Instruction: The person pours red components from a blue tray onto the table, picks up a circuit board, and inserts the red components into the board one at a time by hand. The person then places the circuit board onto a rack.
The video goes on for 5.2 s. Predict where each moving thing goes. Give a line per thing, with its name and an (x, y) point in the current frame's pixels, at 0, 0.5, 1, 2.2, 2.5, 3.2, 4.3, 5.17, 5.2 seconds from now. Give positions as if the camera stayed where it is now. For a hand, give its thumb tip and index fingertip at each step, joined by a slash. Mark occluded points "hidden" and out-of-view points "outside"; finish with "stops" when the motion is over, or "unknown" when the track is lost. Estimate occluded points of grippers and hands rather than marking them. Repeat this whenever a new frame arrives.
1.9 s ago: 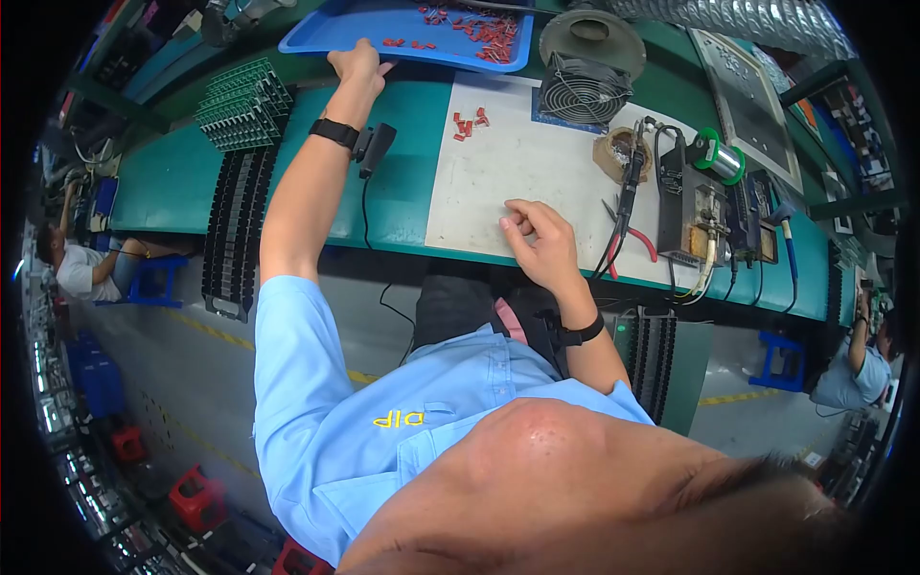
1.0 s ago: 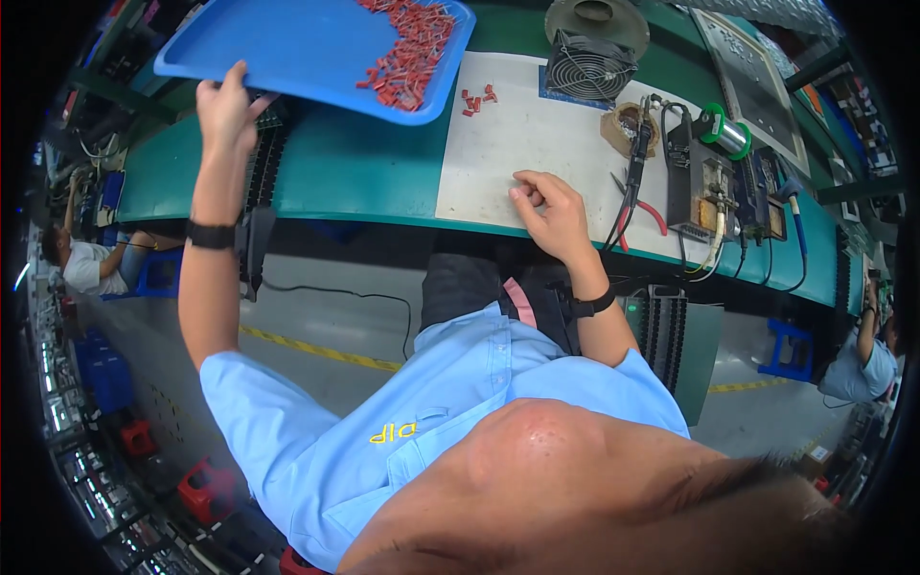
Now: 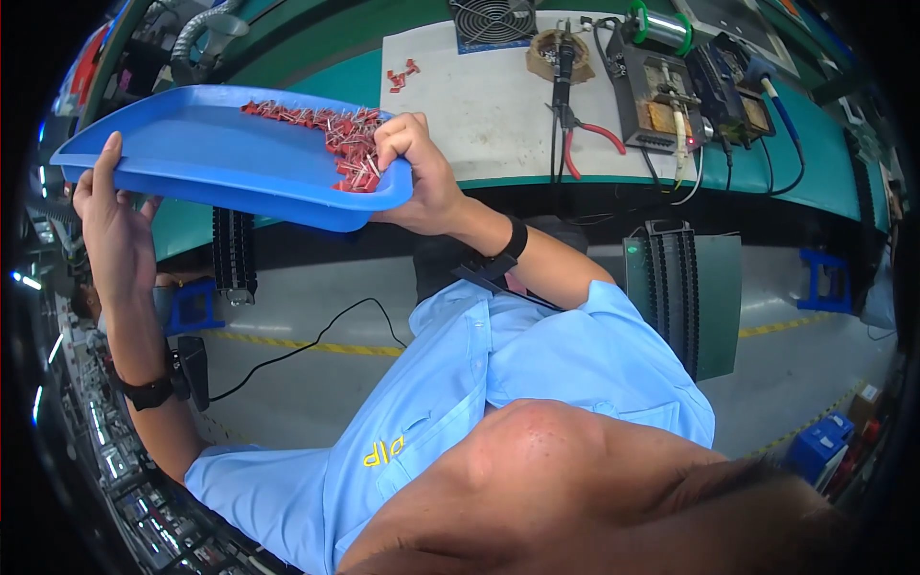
blue plastic tray: (237, 155) (243, 123) (229, 124) (197, 175) (193, 187) (218, 200) (240, 229) (219, 247) (216, 250)
pile of red components: (342, 137) (333, 123) (375, 109) (392, 111) (385, 113) stops
left hand: (114, 144)/(115, 153) (122, 75)/(128, 81) (97, 101)/(108, 89) (98, 208)/(82, 184) (84, 203)/(83, 183) (96, 276)/(105, 245) (182, 308)/(185, 285) (186, 327)/(186, 307) (184, 330)/(184, 311)
right hand: (353, 220)/(380, 165) (348, 212)/(379, 155) (324, 198)/(353, 144) (295, 229)/(307, 194) (287, 240)/(299, 209) (318, 246)/(324, 222) (330, 130)/(317, 114) (376, 111)/(363, 97) (375, 119)/(362, 104)

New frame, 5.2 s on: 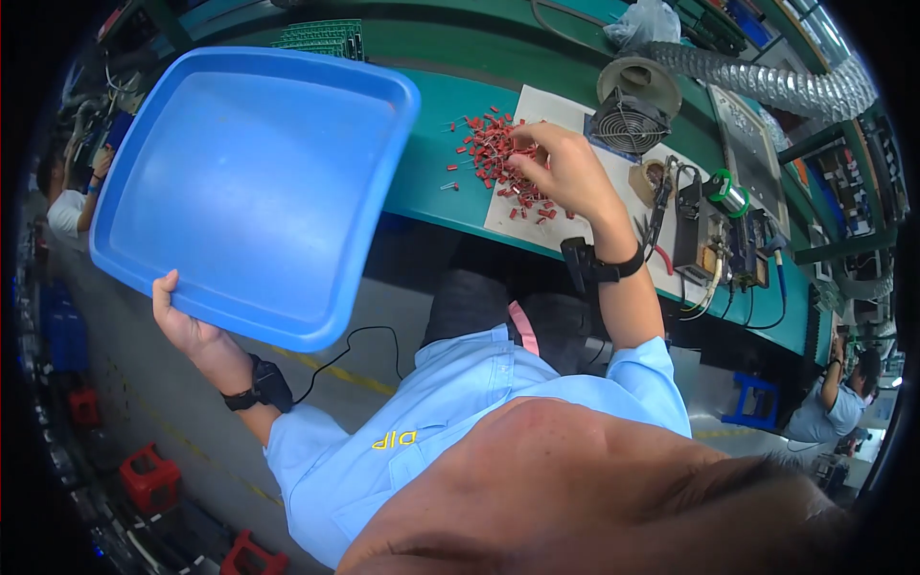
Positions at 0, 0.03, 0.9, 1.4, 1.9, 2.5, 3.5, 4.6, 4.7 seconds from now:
blue plastic tray: (252, 194) (243, 196) (397, 8) (167, 88) (174, 136) (206, 130) stops
left hand: (172, 271)/(179, 245) (167, 273)/(173, 248) outside (143, 94)/(143, 87) (200, 103)/(196, 111) (248, 112)/(241, 113) (371, 174)/(349, 154) (395, 271)/(396, 282) (396, 262)/(398, 273)
right hand: (521, 158)/(515, 139) (519, 165)/(514, 145) (552, 263)/(551, 245) (526, 272)/(519, 255) (533, 286)/(529, 270) (531, 225)/(546, 209) (518, 212)/(523, 199) (535, 202)/(543, 189) (537, 198)/(548, 188)

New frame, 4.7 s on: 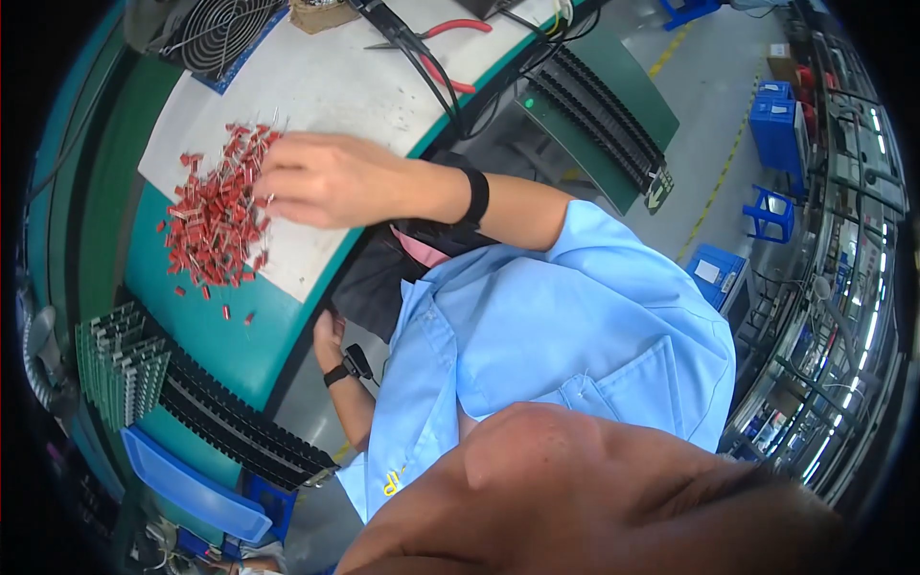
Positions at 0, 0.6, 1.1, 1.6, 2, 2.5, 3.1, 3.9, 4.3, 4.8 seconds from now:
green circuit board: hidden hidden hidden hidden hidden (130, 400) (313, 291) (305, 260) (313, 258) (313, 258)
red capacitor: hidden hidden hidden hidden hidden hidden (267, 171) (303, 131) (288, 222) (285, 222)
left hand: (326, 295)/(338, 294) (259, 388)/(225, 384) (197, 366)/(173, 397) (185, 369)/(164, 390) (126, 387)/(100, 394) (115, 439)/(107, 438) (245, 301)/(244, 285) (251, 276)/(242, 257) (278, 286)/(260, 263) (284, 287)/(264, 263)
right hand: (277, 218)/(266, 199) (294, 203)/(288, 195) unknown

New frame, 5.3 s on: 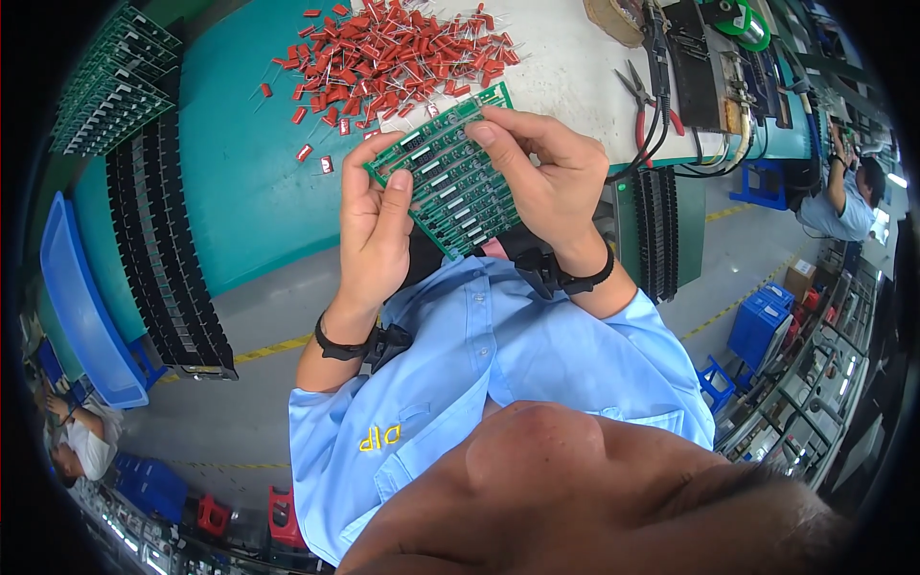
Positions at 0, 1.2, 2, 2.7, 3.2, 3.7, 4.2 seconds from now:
green circuit board: (456, 170) (489, 201) (484, 204) (464, 185) (447, 164) (452, 143) (459, 143)
red capacitor: (474, 119) hidden (455, 175) (391, 150) (376, 137) (377, 125) (388, 123)
red capacitor: hidden hidden hidden hidden (491, 54) (505, 102) (437, 135)
left hand: (402, 170)/(395, 133) (436, 218)/(427, 176) (447, 208)/(448, 180) (401, 190)/(404, 161) (389, 177)/(388, 150) (399, 171)/(393, 141) (407, 170)/(396, 137)
right hand: (483, 134)/(486, 113) (472, 154)/(498, 102) (463, 186)/(458, 125) (520, 90)/(520, 58) (493, 68)/(492, 41) (497, 104)/(489, 69) (441, 138)/(434, 113)

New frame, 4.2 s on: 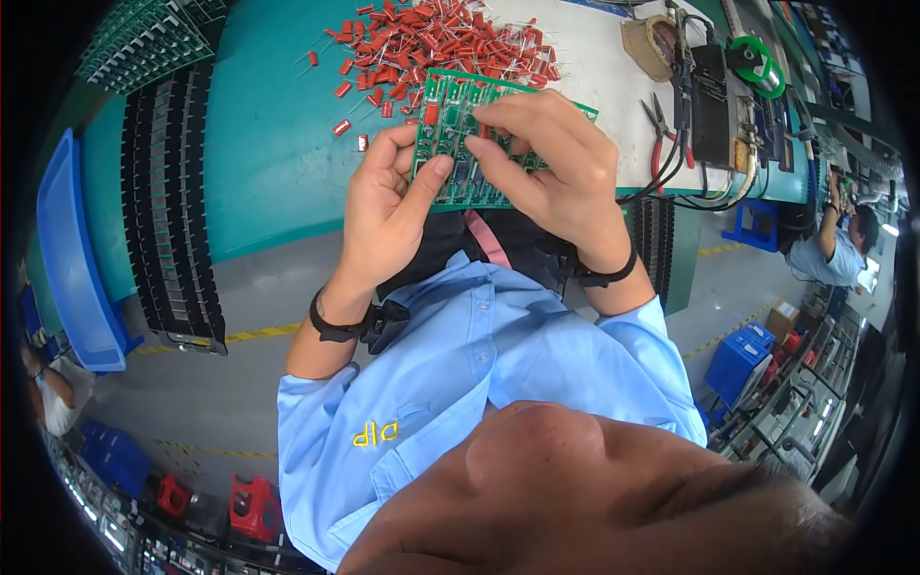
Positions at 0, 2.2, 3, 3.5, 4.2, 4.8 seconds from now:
green circuit board: (496, 144) (504, 148) (496, 160) (497, 162) (498, 166) (495, 157)
red capacitor: (484, 131) (475, 134) (457, 134) (456, 134) stops
red capacitor: hidden hidden hidden (529, 90) (591, 95) (496, 147)
right hand: (486, 135)/(488, 109) (472, 143)/(474, 117) (514, 107)/(522, 81) (547, 99)/(549, 90) (574, 118)/(578, 95) (491, 155)/(496, 131)

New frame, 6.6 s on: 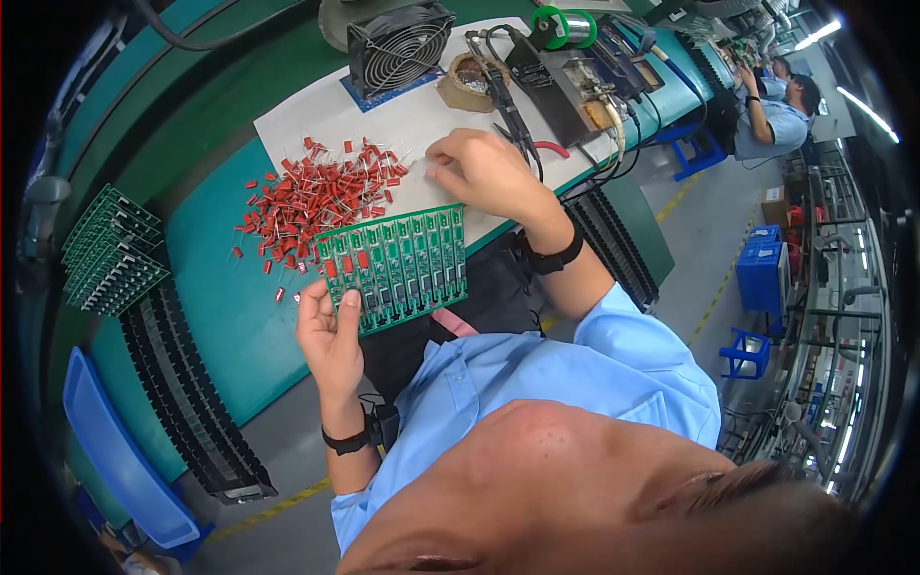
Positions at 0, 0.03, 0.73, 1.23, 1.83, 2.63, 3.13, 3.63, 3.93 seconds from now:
green circuit board: (397, 269) (397, 269) (395, 267) (394, 267) (389, 266) (371, 262) stops
red capacitor: (331, 267) (331, 267) (330, 267) (331, 266) (322, 271) (310, 268) (317, 262) stops
red capacitor: (348, 264) (348, 264) (346, 262) (348, 261) (338, 266) (325, 260) (334, 255) stops
red capacitor: (364, 260) (364, 260) (361, 256) (364, 256) (354, 260) (341, 251) (348, 247) stops
red capacitor: hidden hidden (410, 158) (410, 167) (417, 163) (392, 223) (373, 244) (369, 248) (365, 248)
left hand: (351, 297)/(337, 276) (350, 297)/(337, 276) (352, 293)/(336, 275) (355, 292)/(340, 275) (341, 297)/(326, 277) (340, 298)/(317, 276) (347, 290)/(327, 270) stops
right hand: (422, 176)/(425, 159) (431, 170)/(433, 155) (427, 161)/(423, 151) (418, 169)/(418, 159) (422, 176)/(427, 159) (405, 233)/(393, 217) (381, 248)/(373, 239) stops

